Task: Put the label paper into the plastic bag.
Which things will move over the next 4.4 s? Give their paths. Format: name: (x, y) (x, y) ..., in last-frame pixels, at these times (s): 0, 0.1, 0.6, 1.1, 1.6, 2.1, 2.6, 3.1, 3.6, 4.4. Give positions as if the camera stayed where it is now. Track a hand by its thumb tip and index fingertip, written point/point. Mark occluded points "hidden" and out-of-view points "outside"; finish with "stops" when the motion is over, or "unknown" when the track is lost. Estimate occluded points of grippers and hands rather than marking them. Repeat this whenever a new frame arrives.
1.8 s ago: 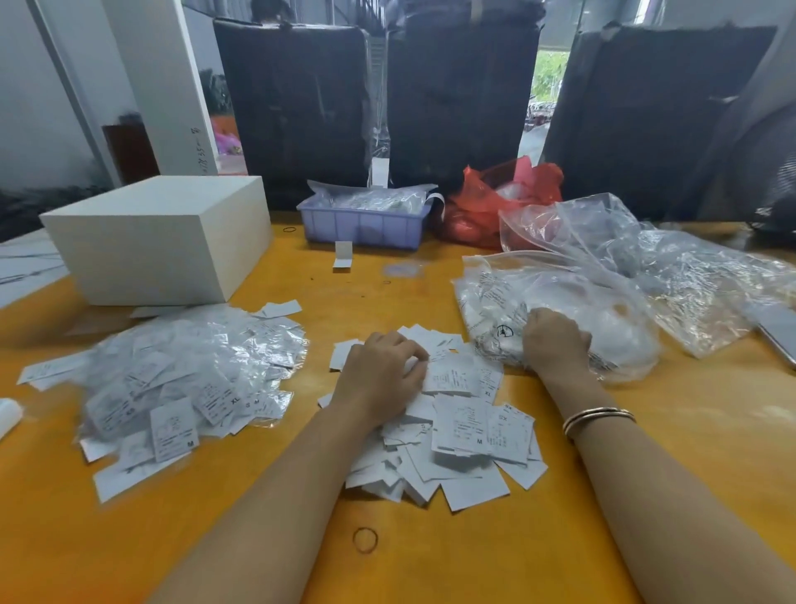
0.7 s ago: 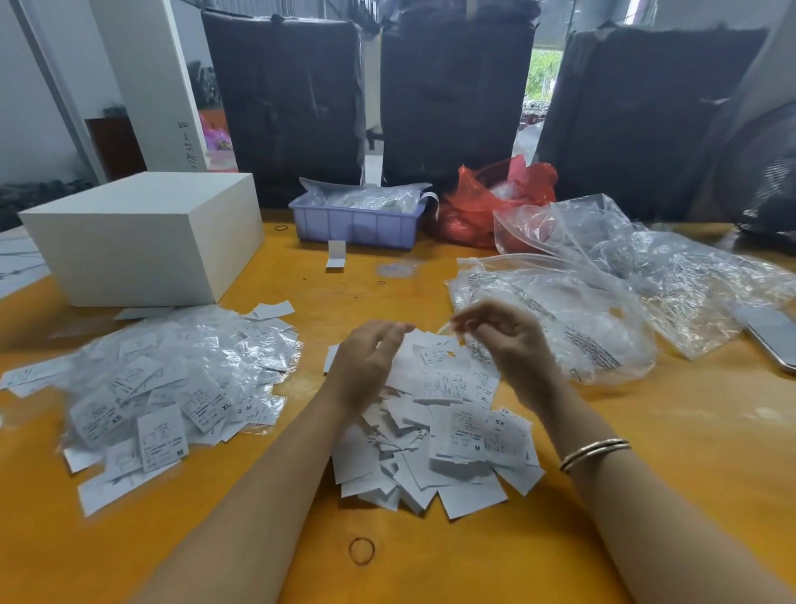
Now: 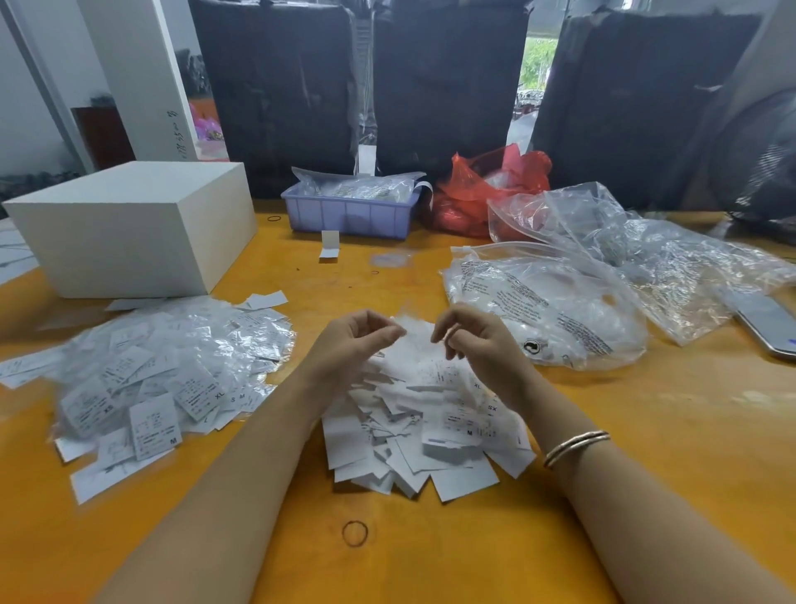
small clear plastic pouch: (412, 331) (402, 330) (394, 328) (393, 320) (393, 318) (399, 325) (389, 319) stops
white printed paper label: hidden hidden (430, 363) (442, 331) (424, 332) (427, 336) (433, 320) (420, 332) (439, 320) (441, 315)
left hand: (403, 330)/(401, 330) (399, 328)/(391, 324) (392, 319)/(398, 326) (393, 315)/(393, 321) (399, 325)/(389, 301) (400, 321)/(401, 322) (396, 314)/(398, 316) (398, 320)/(398, 323) (397, 312)/(398, 325) (402, 325)/(397, 314)
right hand: (447, 340)/(433, 342) (430, 364)/(419, 352) (417, 373)/(425, 361) (433, 334)/(433, 333) (412, 333)/(416, 345) (421, 336)/(419, 323) (435, 321)/(431, 318) (423, 330)/(417, 330) (444, 324)/(432, 314) (438, 317)/(450, 298)

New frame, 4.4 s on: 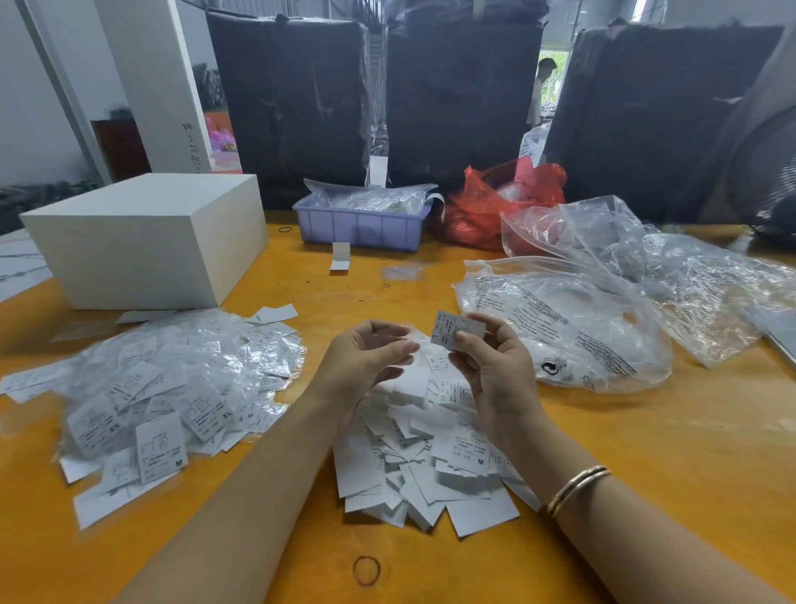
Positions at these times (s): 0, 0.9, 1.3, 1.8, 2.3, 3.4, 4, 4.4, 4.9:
white printed paper label: (456, 333) (439, 342) (450, 331) (442, 336) (438, 340) (445, 338) stops
left hand: (415, 343)/(410, 331) (413, 338)/(411, 331) (403, 321)/(408, 328) (409, 329)/(410, 335) (400, 316)/(402, 335) (399, 318)/(407, 328) (413, 331)/(410, 315) stops
right hand: (453, 335)/(465, 316) (433, 345)/(441, 329) (446, 334)/(457, 323) (440, 336)/(452, 335) (436, 342)/(448, 338) (445, 339)/(443, 308) (447, 337)/(449, 316) (446, 336)/(449, 315) (445, 340)/(445, 322)

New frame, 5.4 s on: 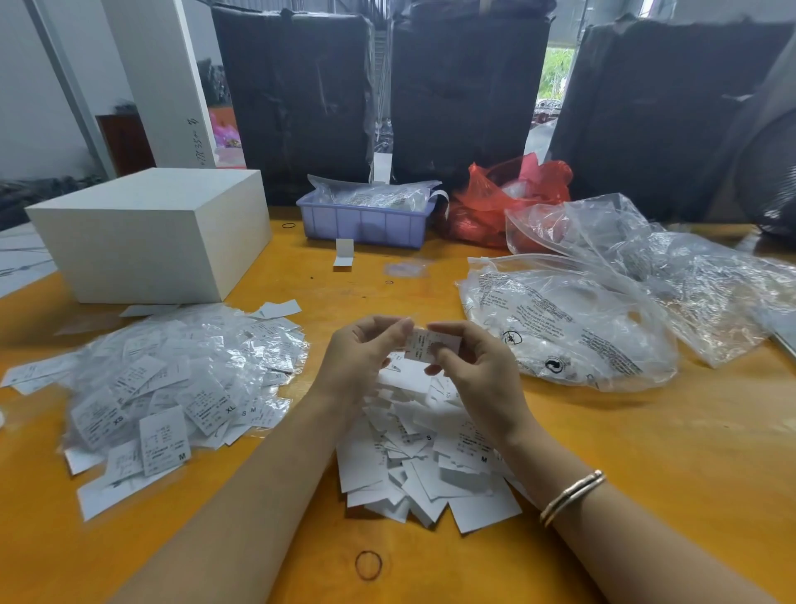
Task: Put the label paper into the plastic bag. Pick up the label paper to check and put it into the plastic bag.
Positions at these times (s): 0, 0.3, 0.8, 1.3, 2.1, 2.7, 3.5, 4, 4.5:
large clear printed plastic bag: (570, 320) (570, 320) (570, 320) (570, 320) (570, 320) (570, 320) (550, 324) (524, 331) (529, 325)
small clear plastic pouch: (404, 335) (408, 334) (417, 347) (422, 353) (425, 355) (415, 354) (333, 365) (288, 371) (288, 371)
white printed paper label: (432, 346) (434, 348) (472, 319) (456, 331) (433, 354) (416, 354) (335, 367) (290, 375) (290, 375)
left hand: (414, 321)/(415, 325) (418, 328)/(422, 323) (421, 343)/(417, 342) (429, 356)/(423, 350) (429, 352)/(427, 350) (420, 336)/(419, 329) (280, 346)/(279, 306) (443, 376)/(449, 356) (447, 400)/(450, 369)
right hand: (436, 348)/(427, 329) (432, 353)/(432, 336) (466, 323)/(469, 305) (454, 328)/(451, 319) (452, 345)/(426, 321) (416, 356)/(413, 348) (454, 335)/(467, 300) (505, 316)/(498, 322) (519, 335)/(513, 331)

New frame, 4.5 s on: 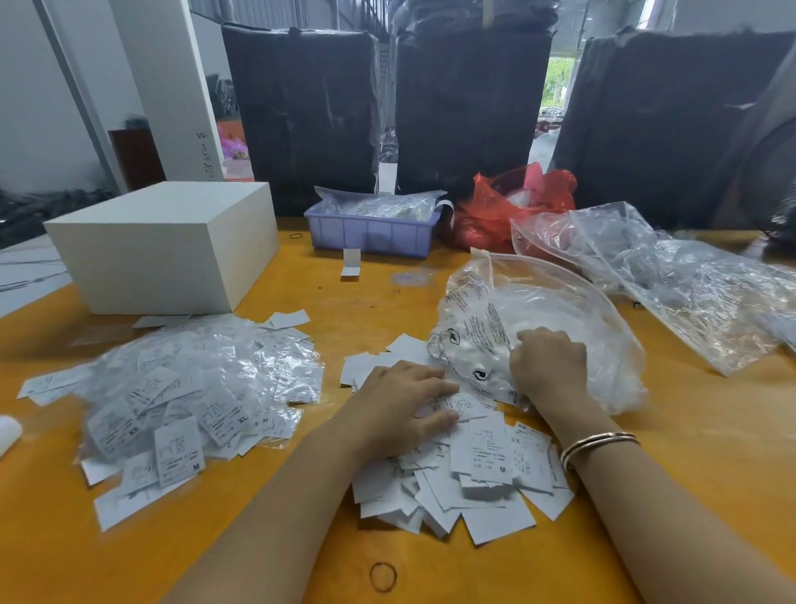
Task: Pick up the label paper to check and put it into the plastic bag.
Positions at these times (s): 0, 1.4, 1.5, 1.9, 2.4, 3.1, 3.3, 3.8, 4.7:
small clear plastic pouch: hidden (423, 348) (416, 346) (396, 335) (410, 343) (424, 353) (425, 353) (424, 355) (438, 362)
white printed paper label: hidden hidden hidden (429, 394) (460, 334) (472, 323) (480, 321) (452, 344) (447, 362)
left hand: (457, 410)/(460, 379) (412, 342)/(412, 344) (400, 333)/(397, 332) (389, 326)/(400, 319) (404, 330)/(413, 335) (427, 354)/(422, 351) (424, 354)/(419, 350) (421, 356)/(418, 344) (425, 360)/(426, 355)
right hand: (527, 344)/(521, 340) (433, 361)/(434, 321) (433, 362)/(426, 336) (415, 387)/(410, 386) (471, 340)/(452, 317) (464, 334)/(475, 292) (468, 332)/(485, 311) (460, 343)/(451, 335) (465, 345)/(440, 318)

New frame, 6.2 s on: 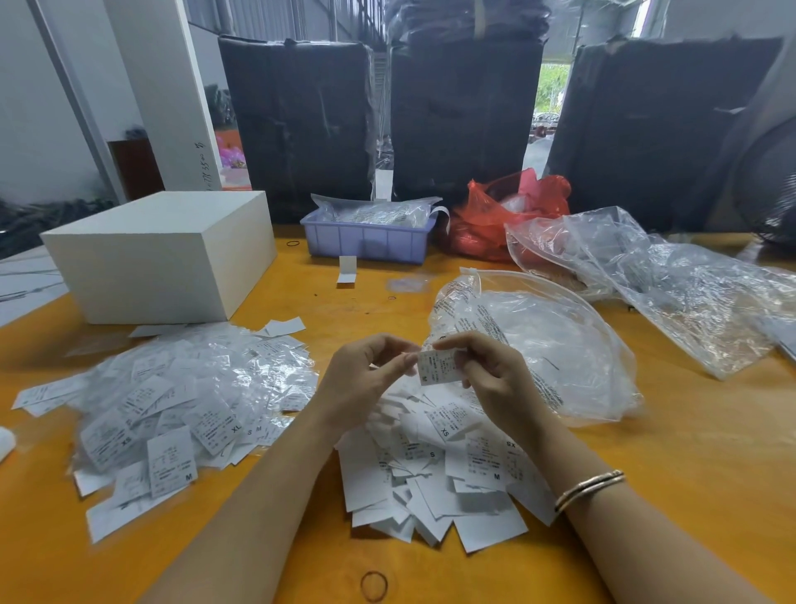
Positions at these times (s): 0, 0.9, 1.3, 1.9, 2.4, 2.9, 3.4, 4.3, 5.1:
small clear plastic pouch: (434, 366) (395, 368) (355, 381) (289, 402) stops
white printed paper label: (439, 366) (395, 370) (355, 383) (289, 402) stops
small clear plastic pouch: hidden hidden hidden hidden hidden (430, 358) (412, 353) (423, 363) (425, 361)
white printed paper label: hidden hidden hidden hidden hidden hidden (459, 404) (438, 361) (430, 357)
left hand: (418, 358)/(420, 350) (406, 341)/(402, 358) (315, 332)/(308, 326) (431, 394)/(438, 384) (438, 394)/(443, 390) (436, 361)/(434, 353) (412, 346)/(408, 343) (428, 374)/(422, 358) (421, 363)/(419, 349)
right hand: (459, 356)/(436, 352) (414, 381)/(393, 348) (530, 349)/(524, 351) (510, 347)/(508, 349) (526, 330)/(522, 336) (430, 357)/(430, 356) (437, 411)/(443, 404) (443, 358)/(429, 348) (444, 353)/(445, 328)

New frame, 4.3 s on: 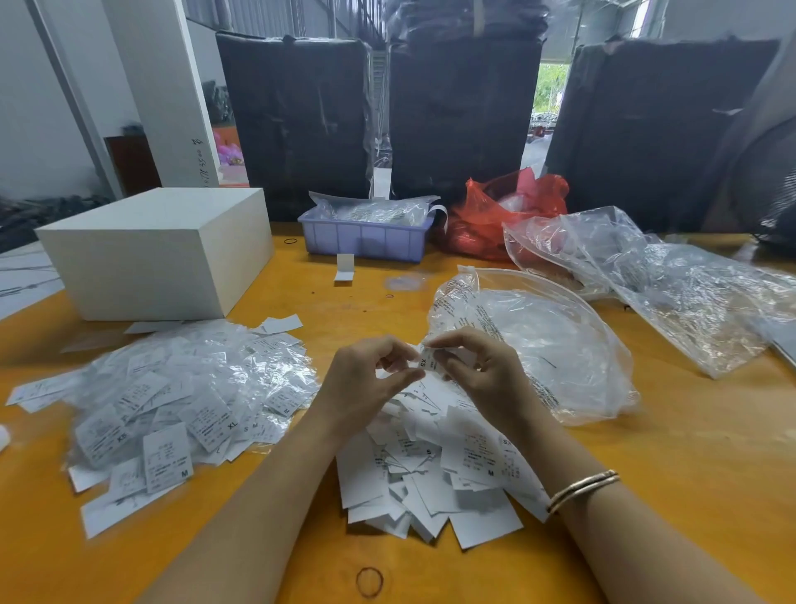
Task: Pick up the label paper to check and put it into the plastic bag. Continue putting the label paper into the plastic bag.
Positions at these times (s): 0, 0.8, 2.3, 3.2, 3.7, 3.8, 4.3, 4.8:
small clear plastic pouch: hidden hidden hidden (420, 361) (411, 357) (410, 358) (403, 355) (405, 363)
left hand: (424, 372)/(418, 356) (418, 361)/(416, 347) (330, 345)/(331, 326) (411, 347)/(405, 347) (396, 338)/(404, 336) (391, 341)/(404, 337) (393, 336)/(405, 347) (385, 357)/(397, 361)
right hand: (439, 356)/(425, 345) (440, 351)/(442, 326) (506, 345)/(504, 344) (433, 361)/(426, 349) (428, 361)/(431, 365) (428, 365)/(429, 364) (410, 382)/(412, 379) (422, 370)/(420, 363)

